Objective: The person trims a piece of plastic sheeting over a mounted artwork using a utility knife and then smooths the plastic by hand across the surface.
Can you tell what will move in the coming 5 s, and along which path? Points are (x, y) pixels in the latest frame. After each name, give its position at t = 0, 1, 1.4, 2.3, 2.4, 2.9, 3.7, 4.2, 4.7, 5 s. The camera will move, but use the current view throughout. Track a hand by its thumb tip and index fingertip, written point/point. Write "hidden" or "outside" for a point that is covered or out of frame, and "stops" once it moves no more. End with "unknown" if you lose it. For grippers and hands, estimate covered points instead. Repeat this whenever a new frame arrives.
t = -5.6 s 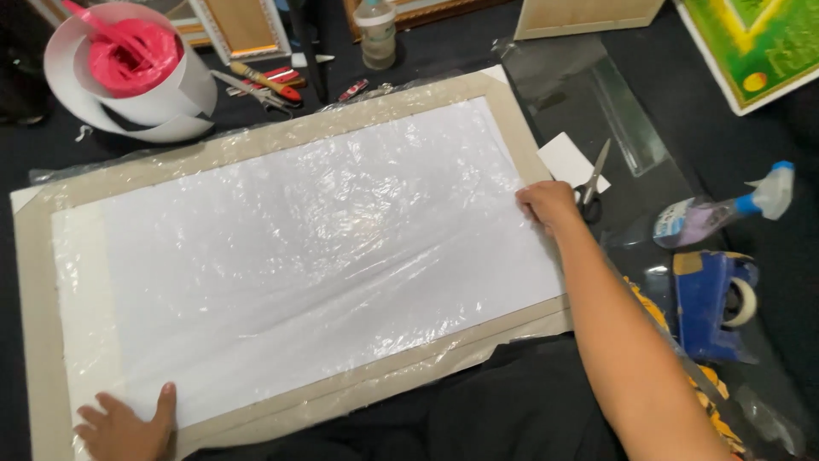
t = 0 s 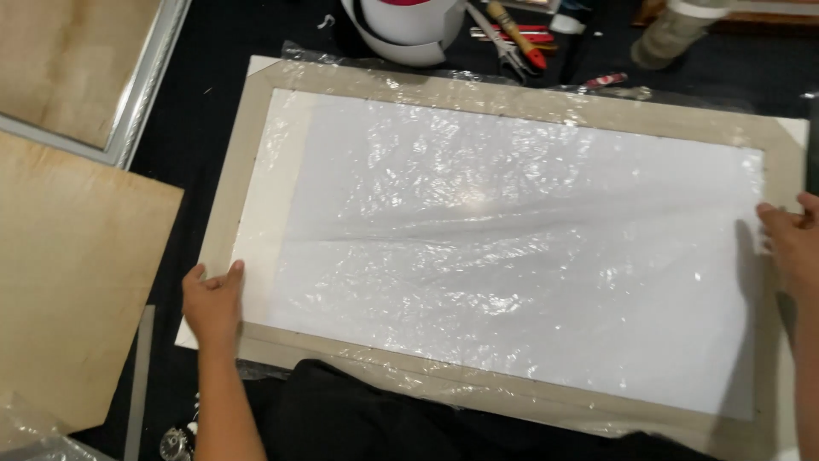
clear plastic sheet: (499, 237) (490, 229) (503, 245) (518, 259) (518, 259) (518, 259) (509, 220) (499, 231) (505, 241) (509, 240)
left hand: (238, 267)/(200, 271) (254, 313)/(257, 317) (255, 297)/(210, 305) (543, 450)/(521, 422) outside/(522, 438) outside/(496, 457) (348, 274)/(297, 252) (348, 273)/(301, 244) (347, 270)/(299, 246) (345, 269)/(294, 246)
right hand: (768, 208)/(807, 195) (745, 385)/(760, 405) (763, 370)/(811, 366) (513, 392)/(530, 396) (506, 391)/(523, 393) (513, 432)/(538, 439) (729, 379)/(752, 347) (726, 388)/(752, 360) (750, 405)/(781, 391) (761, 411)/(768, 420)

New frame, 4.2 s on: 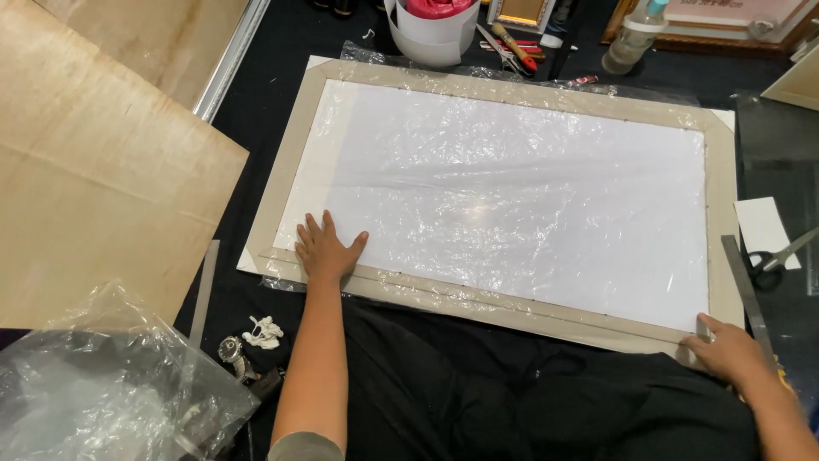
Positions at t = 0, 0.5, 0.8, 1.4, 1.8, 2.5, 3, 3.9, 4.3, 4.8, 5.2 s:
clear plastic sheet: (494, 196) (499, 200) (503, 197) (495, 198) (492, 218) (485, 203) (489, 195) (469, 176) (461, 171) (458, 181) (460, 185)
left hand: (365, 236)/(324, 213) (364, 233)/(323, 214) (363, 233)/(318, 215) (368, 241)/(327, 221) (366, 243)/(325, 231) (417, 280)/(383, 237) (425, 279)/(397, 239) (472, 240)/(435, 193) (477, 250)/(437, 202) (477, 266)/(434, 209) (472, 270)/(428, 212)
right hand: (683, 340)/(704, 319) (701, 345)/(725, 336) (708, 348)/(715, 356) (709, 340)/(714, 361) (702, 353)/(709, 364) (641, 344)/(637, 312) (591, 335)/(613, 301) (471, 141)/(489, 126) (469, 121)/(492, 104) (538, 113)/(564, 82) (636, 149)/(672, 134)

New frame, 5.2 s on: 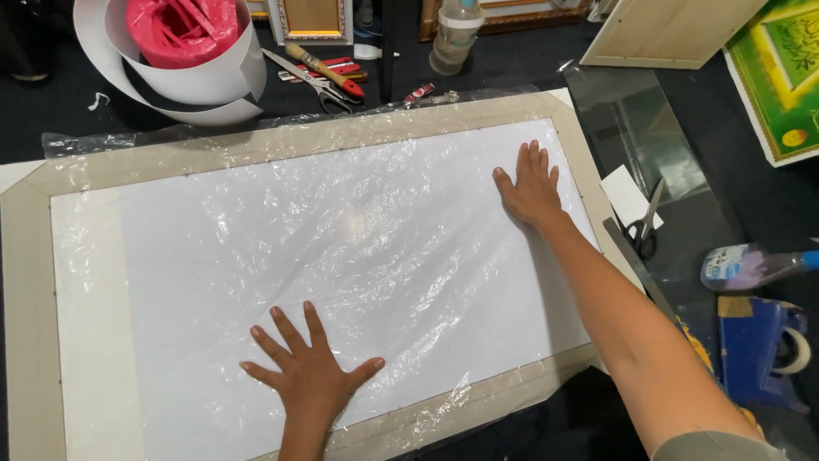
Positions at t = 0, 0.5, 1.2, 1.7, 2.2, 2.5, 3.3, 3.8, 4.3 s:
clear plastic sheet: (333, 282) (330, 277) (339, 282) (370, 268) (336, 289) (334, 282) (370, 272) (375, 268) (387, 265)
left hand: (382, 360)/(306, 309) (245, 331)/(157, 326) (230, 340)/(131, 341) (224, 326)/(132, 329) (224, 330)/(132, 342) (222, 331)/(136, 337) (254, 318)/(156, 322) (368, 335)/(306, 295) (391, 356)/(335, 317)
right hand: (501, 172)/(526, 146) (517, 281)/(539, 245) (540, 251)/(569, 223) (501, 281)/(530, 250) (506, 268)/(539, 233) (533, 256)/(559, 223) (546, 247)/(576, 220) (809, 354)/(810, 367) (775, 374)/(760, 377)

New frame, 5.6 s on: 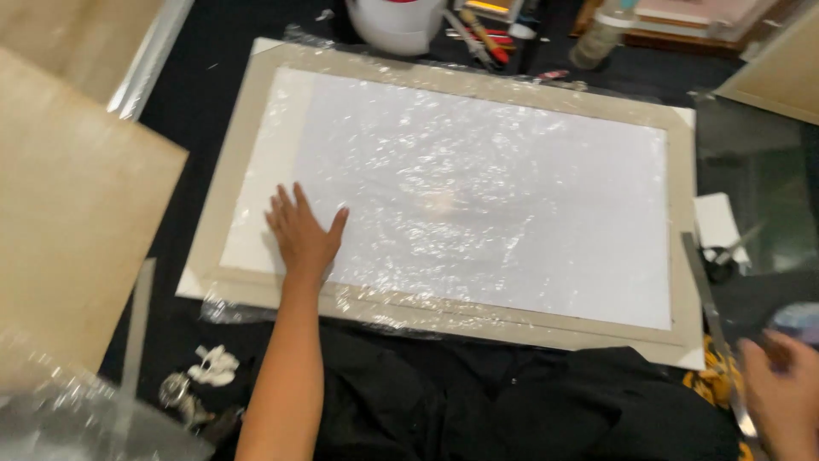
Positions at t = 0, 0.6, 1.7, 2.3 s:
left hand: (347, 211)/(295, 187) (619, 269)/(615, 221) (640, 217)/(632, 174) (640, 206)/(631, 154)
right hand: (746, 349)/(770, 339) (680, 258)/(697, 243) (642, 263)/(695, 241) (640, 266)/(696, 240)

